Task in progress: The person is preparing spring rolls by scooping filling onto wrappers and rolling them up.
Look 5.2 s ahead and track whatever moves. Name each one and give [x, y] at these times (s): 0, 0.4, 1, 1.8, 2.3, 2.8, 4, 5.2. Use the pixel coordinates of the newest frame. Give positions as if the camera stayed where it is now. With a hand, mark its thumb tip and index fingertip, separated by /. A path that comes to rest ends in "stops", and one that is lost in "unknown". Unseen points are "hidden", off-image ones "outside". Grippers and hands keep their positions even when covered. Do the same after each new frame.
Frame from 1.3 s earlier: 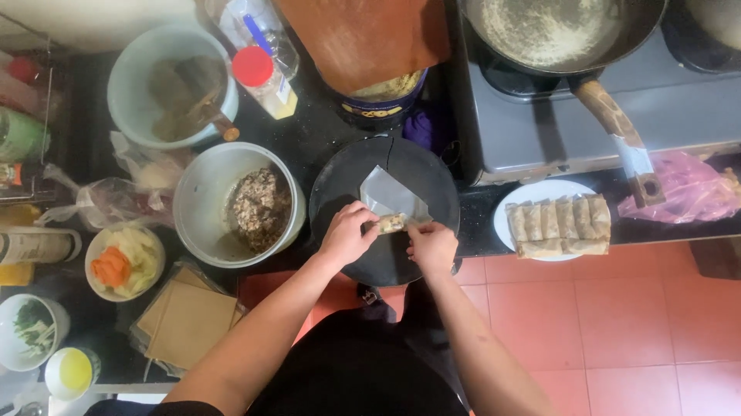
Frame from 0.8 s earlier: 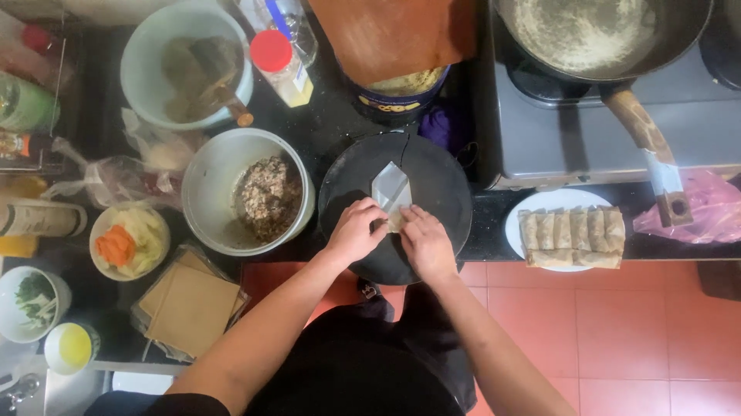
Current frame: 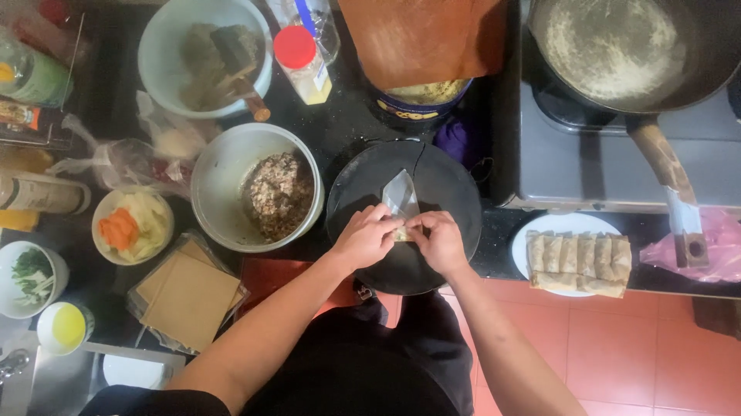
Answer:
rice paper spring roll: [402, 228] [401, 229] [402, 224] [399, 217] [397, 216] [398, 206] [398, 204] [400, 190]
left hand: [392, 235]/[401, 225] [397, 248]/[402, 230] [399, 232]/[396, 224] [390, 203]/[388, 207] [392, 225]/[390, 206] [387, 199]/[383, 199] [395, 197]/[391, 194] [397, 177]/[398, 168]
right hand: [407, 231]/[411, 229] [410, 251]/[409, 232] [407, 231]/[407, 225] [407, 206]/[411, 208] [409, 225]/[406, 206] [408, 201]/[411, 200] [406, 194]/[409, 191] [406, 181]/[410, 177]

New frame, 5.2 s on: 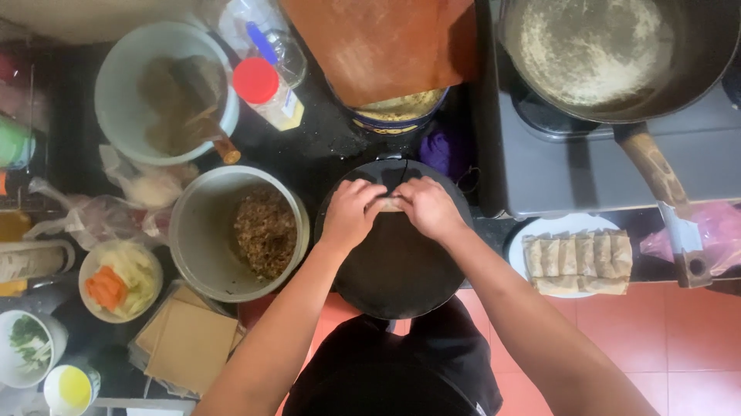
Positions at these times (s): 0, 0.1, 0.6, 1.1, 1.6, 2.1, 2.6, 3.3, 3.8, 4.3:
rice paper spring roll: [390, 205] [392, 203] [378, 196] [414, 263] [488, 267] [501, 254] [506, 259] [535, 254] stops
left hand: [383, 203]/[383, 193] [386, 203]/[385, 199] [382, 200]/[382, 186] [428, 280]/[428, 262] [520, 282]/[506, 277] [532, 261]/[512, 252] [532, 267]/[504, 254] [373, 304]/[372, 303] [328, 307]/[327, 301] [234, 363]/[202, 356]
right hand: [393, 203]/[397, 197] [393, 196]/[397, 194] [389, 208]/[390, 192] [432, 258]/[424, 259] [515, 284]/[505, 287] [536, 275]/[524, 276] [529, 295]/[523, 300] [525, 256]/[523, 237] unknown

